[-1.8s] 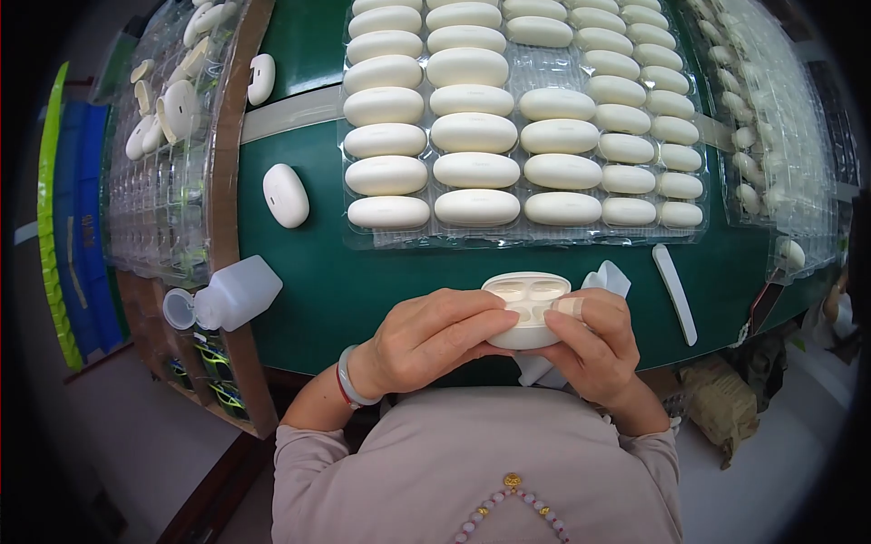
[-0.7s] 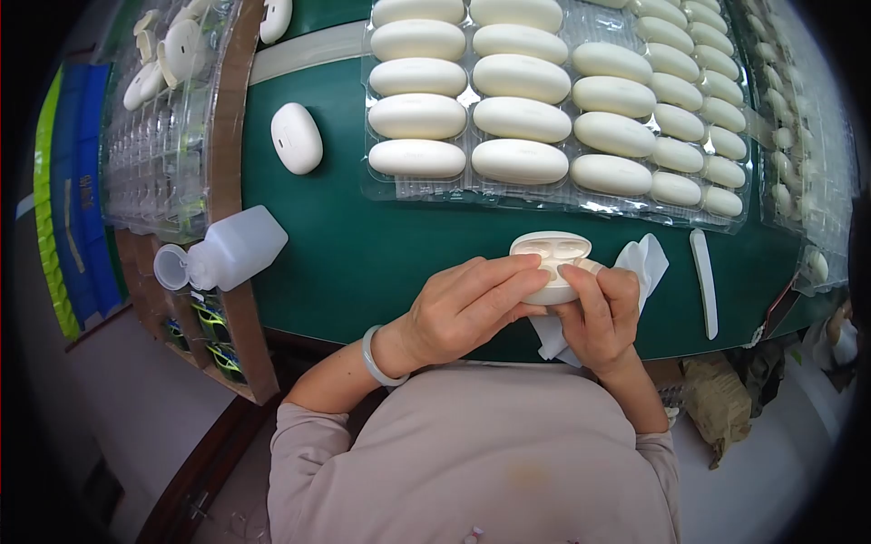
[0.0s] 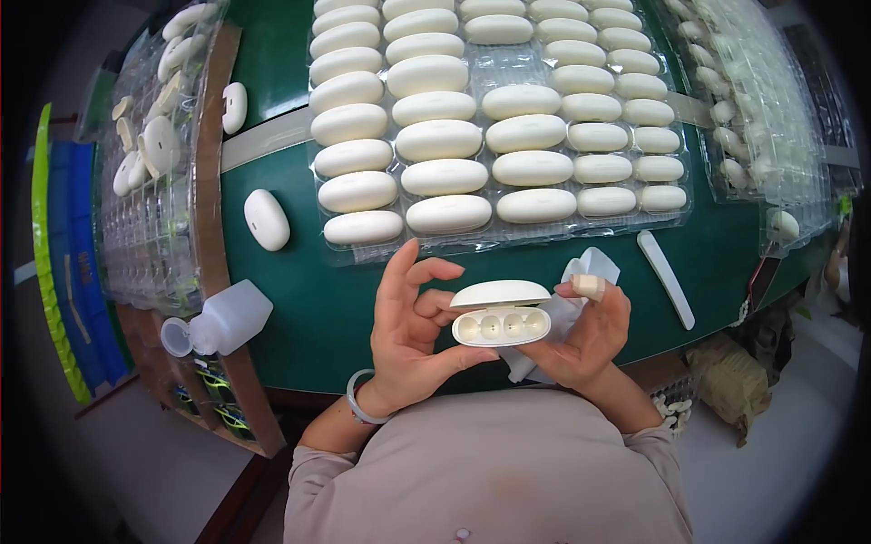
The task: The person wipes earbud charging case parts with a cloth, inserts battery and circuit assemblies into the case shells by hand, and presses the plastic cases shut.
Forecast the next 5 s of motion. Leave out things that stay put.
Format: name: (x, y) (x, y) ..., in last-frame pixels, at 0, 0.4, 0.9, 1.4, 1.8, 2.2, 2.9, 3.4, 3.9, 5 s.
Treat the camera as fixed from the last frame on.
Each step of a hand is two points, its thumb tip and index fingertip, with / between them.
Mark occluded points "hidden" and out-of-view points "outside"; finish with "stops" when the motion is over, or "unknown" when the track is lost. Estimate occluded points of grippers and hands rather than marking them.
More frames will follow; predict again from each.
white oval earbud charging case: (501, 316) (506, 318) (504, 322) (493, 306) (487, 314) (482, 325) (473, 331) (489, 323) (498, 338) (489, 325)
white wiping cloth: (578, 292) (578, 292) (578, 292) (553, 322) (533, 292) (517, 302) (491, 302) (574, 284) (557, 275) (557, 275)
left hand: (492, 355)/(413, 240) (495, 360)/(412, 236) (495, 370)/(501, 291) (511, 344)/(509, 299) (511, 352)/(510, 309) (510, 359)/(508, 322) (503, 358)/(500, 331) (498, 367)/(503, 281) (507, 383)/(460, 249) (504, 351)/(473, 255)
right hand: (513, 337)/(574, 284) (507, 350)/(561, 293) (499, 365)/(538, 332) (575, 302)/(585, 289) (538, 343)/(534, 325) (539, 347)/(532, 337) (495, 338)/(499, 330) (640, 292)/(640, 282) (563, 332)/(546, 277) (635, 282)/(645, 259)

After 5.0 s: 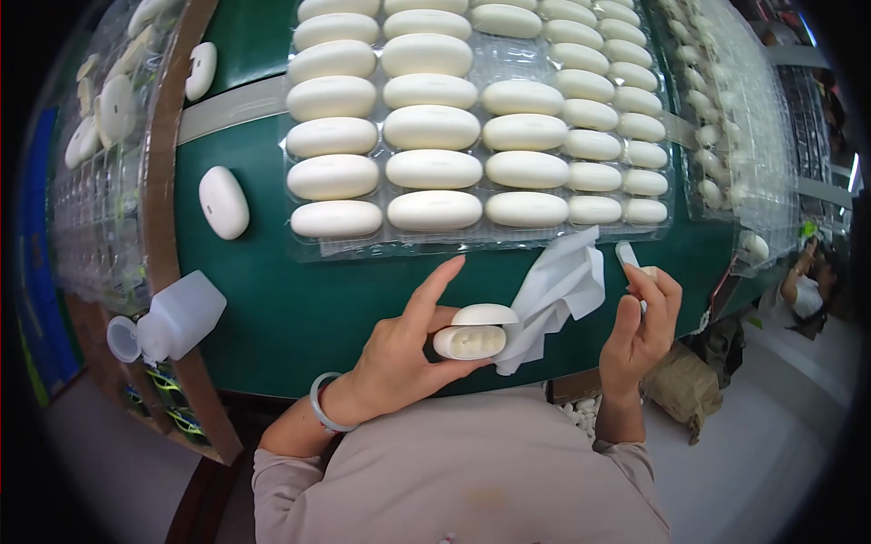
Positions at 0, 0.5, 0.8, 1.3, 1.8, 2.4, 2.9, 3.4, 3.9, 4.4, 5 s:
white oval earbud charging case: (474, 333) (481, 329) (459, 337) (455, 343) (449, 342) (480, 340) (475, 351) (488, 344) (466, 346) (546, 233) (638, 247)
white wiping cloth: (558, 291) (545, 315) (481, 292) (481, 314) (484, 289) (573, 295) stops
left hand: (486, 360)/(461, 259) (487, 365)/(475, 325) (468, 358)/(455, 332) (477, 360)/(469, 324) (458, 360)/(457, 335) (487, 382)/(484, 327) (485, 375)/(489, 298) (486, 387)/(441, 263) (477, 384)/(462, 268) (479, 353)/(466, 257) (581, 346)/(568, 10)
right hand: (623, 295)/(631, 272) (550, 341)/(559, 325) (462, 354)/(465, 322) (511, 357)/(510, 336) (454, 355)/(454, 337) (655, 324)/(648, 301) (523, 433)/(529, 320) (493, 360)/(489, 368) (478, 364)/(484, 337) (578, 230)/(544, 204) (729, 111)/(595, 120)

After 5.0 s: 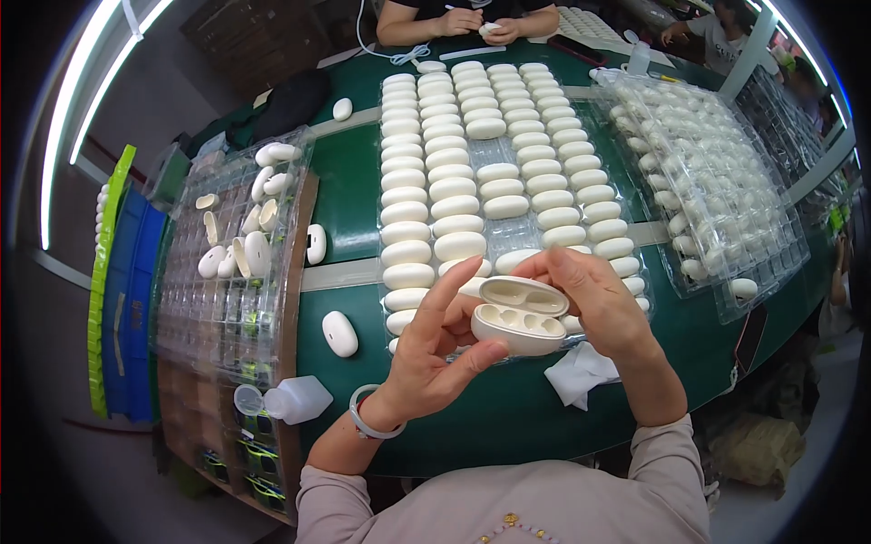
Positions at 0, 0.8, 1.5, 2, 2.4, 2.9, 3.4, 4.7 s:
white oval earbud charging case: (520, 317) (491, 297) (480, 298) (476, 278) (477, 282) (475, 285) hidden (529, 243)
left hand: (501, 353)/(469, 256) (479, 338)/(438, 273) (482, 336)/(473, 300) (482, 313)/(471, 277) (489, 320)/(425, 236) (474, 312)/(418, 219) (467, 297)/(456, 253) (520, 385)/(532, 381)
right hand: (547, 251)/(514, 274) (508, 327)/(500, 295) (516, 329)/(500, 291) (498, 305)/(495, 270) (489, 319)/(497, 284) (493, 314)/(486, 255) (529, 249)/(520, 230) (710, 336)/(730, 260)

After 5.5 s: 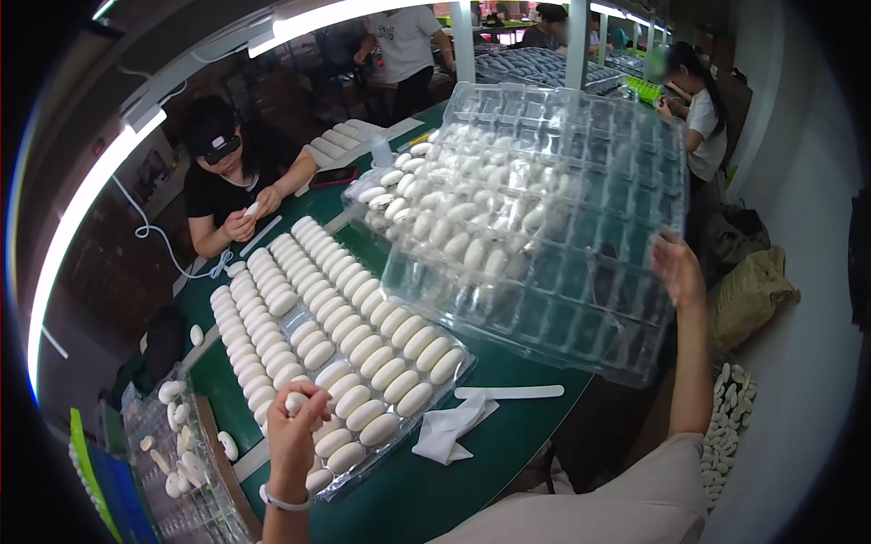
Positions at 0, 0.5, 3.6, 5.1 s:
white lidded case insert with battery and circuit: (298, 405) (364, 269) hidden hidden
empty clear plastic tray: (544, 224) (607, 253) hidden hidden
left hand: (321, 395)/(319, 392) (383, 270)/(436, 239) unknown
right hand: (675, 244)/(664, 229) (771, 291)/(764, 274) unknown

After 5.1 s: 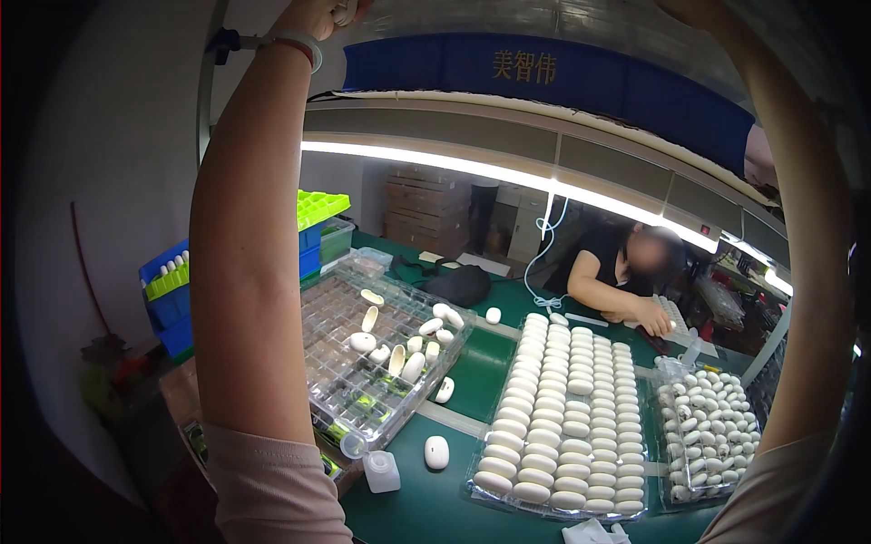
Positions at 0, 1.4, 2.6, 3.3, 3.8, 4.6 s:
white lidded case insert with battery and circuit: (343, 11) (346, 36) (445, 367) (553, 527) (561, 517) (553, 515)
left hand: outside outside/(365, 9) (486, 370)/(495, 403) (549, 485)/(571, 506) (556, 524)/(558, 497) (554, 525)/(556, 495)
right hand: outside outside (708, 283)/(701, 203) outside/(576, 503) outside/(563, 500) (550, 540)/(560, 504)

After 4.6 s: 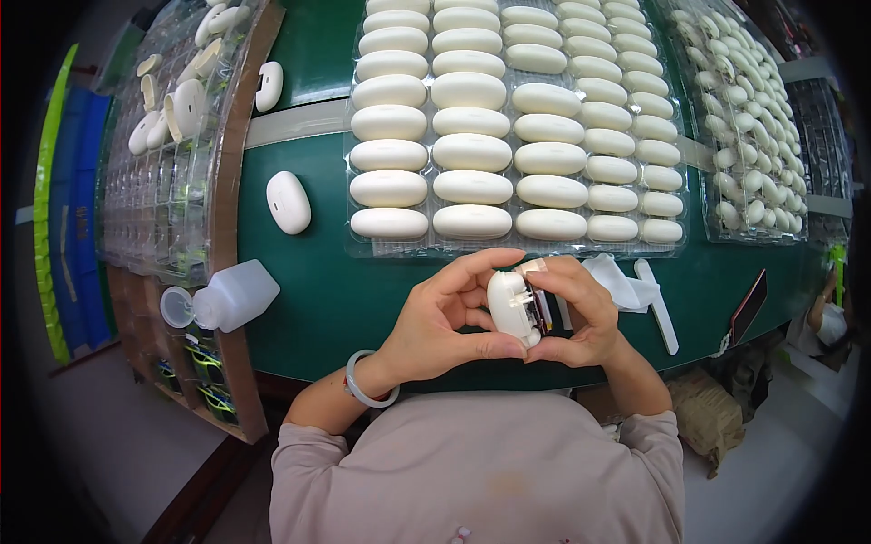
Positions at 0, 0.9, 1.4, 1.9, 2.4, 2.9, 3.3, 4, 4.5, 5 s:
white lidded case insert with battery and circuit: (517, 307) (521, 291) (532, 308) (533, 310) (542, 391) (529, 317) (521, 323) (554, 300) (543, 300) (540, 326)
left hand: (517, 348)/(517, 251) (516, 326)/(524, 256) (513, 332)/(526, 260) (515, 338)/(526, 256) (510, 396)/(534, 308) (512, 351)/(509, 251) (503, 335)/(499, 253) (497, 312)/(514, 254) (504, 320)/(504, 270) (548, 75)/(552, 55)
right hand: (522, 358)/(528, 279) (540, 316)/(534, 312) (545, 310)/(553, 297) (562, 303)/(557, 308) (631, 291)/(559, 299) (644, 293)/(600, 270) (567, 408)/(539, 310) (546, 332)/(557, 262) (543, 331)/(533, 267) (551, 359)/(508, 305)

